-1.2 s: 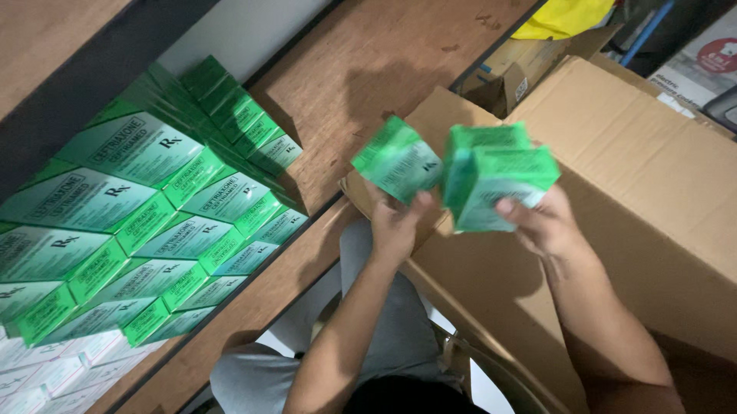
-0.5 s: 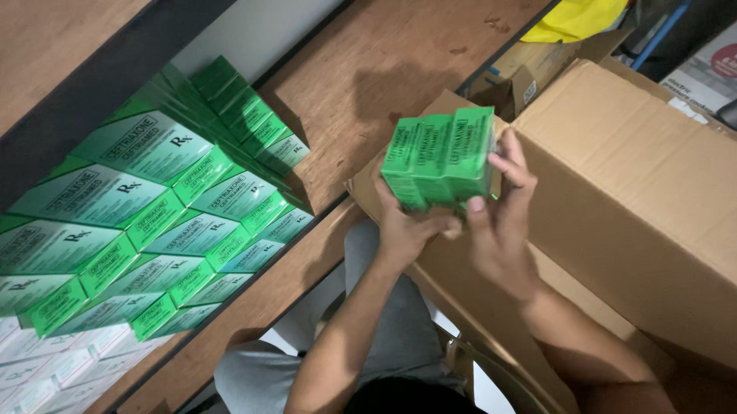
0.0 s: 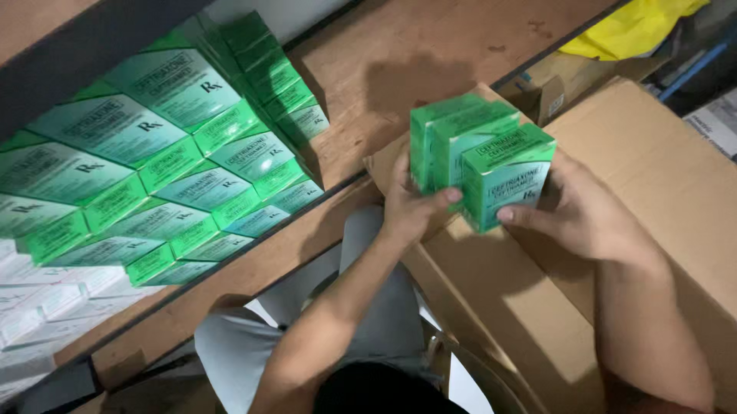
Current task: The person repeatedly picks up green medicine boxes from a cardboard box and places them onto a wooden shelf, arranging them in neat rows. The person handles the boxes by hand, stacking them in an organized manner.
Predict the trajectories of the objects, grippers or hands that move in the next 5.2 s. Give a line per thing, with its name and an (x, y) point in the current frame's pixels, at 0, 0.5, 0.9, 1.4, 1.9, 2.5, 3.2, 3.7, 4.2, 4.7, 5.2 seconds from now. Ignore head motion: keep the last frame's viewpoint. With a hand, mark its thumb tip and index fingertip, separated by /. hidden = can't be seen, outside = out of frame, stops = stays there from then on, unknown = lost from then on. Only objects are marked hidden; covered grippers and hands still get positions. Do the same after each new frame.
green medicine box: (509, 176) (318, 13) hidden hidden hidden hidden hidden hidden hidden hidden hidden
green medicine box: (466, 144) (365, 186) (342, 184) (317, 108) hidden hidden hidden hidden hidden hidden hidden
green medicine box: (433, 135) (320, 176) (302, 171) (264, 122) (320, 136) (307, 126) (299, 120) hidden hidden hidden hidden
green medicine box: hidden (470, 193) (470, 193) (470, 193) (470, 193) (470, 193) (470, 193) (470, 193) (470, 193) (470, 193) (469, 210)
left hand: (459, 202)/(428, 144) (354, 222)/(311, 185) (332, 214)/(296, 183) (320, 139)/(267, 123) (332, 145)/(314, 143) (315, 152)/(295, 129) (305, 143)/(290, 128) (343, 130)/(305, 112) (372, 167)/(336, 136) (443, 157)/(445, 132) (461, 163)/(463, 142)
right hand: (497, 220)/(494, 163) (321, 36)/(320, 1) (282, 29)/(280, 6) (303, 9)/(289, 21) (271, 12)/outside (286, 11)/outside (268, 40)/(262, 12) (290, 24)/outside (284, 31)/(286, 19) (501, 228)/(523, 230) (482, 224)/(476, 204)

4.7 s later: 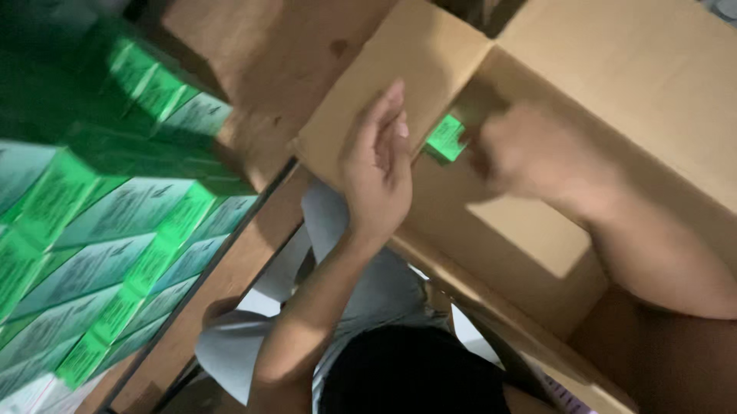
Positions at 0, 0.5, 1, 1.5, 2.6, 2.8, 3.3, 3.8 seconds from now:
green medicine box: (446, 138) (442, 139) (463, 176) (204, 203) (141, 126) (106, 38) hidden hidden
green medicine box: hidden hidden (523, 176) (218, 84) hidden hidden hidden hidden
open cardboard box: (553, 207) (553, 207) (553, 207) (553, 207) (553, 207) (553, 207) (553, 207) (651, 214)
left hand: (406, 122)/(401, 85) (431, 123)/(427, 93) (474, 220)/(448, 117) (264, 205)/(206, 190) (251, 199)/(151, 182) (296, 231)/(167, 223) (443, 268)/(398, 187) (477, 206)/(481, 195)
right hand: (487, 173)/(512, 169) (459, 150)/(447, 128) (524, 214)/(502, 131) (245, 100)/(178, 14) (146, 123)/(51, 60) (118, 15)/(136, 3) (486, 239)/(481, 177) (622, 332)/(618, 304)

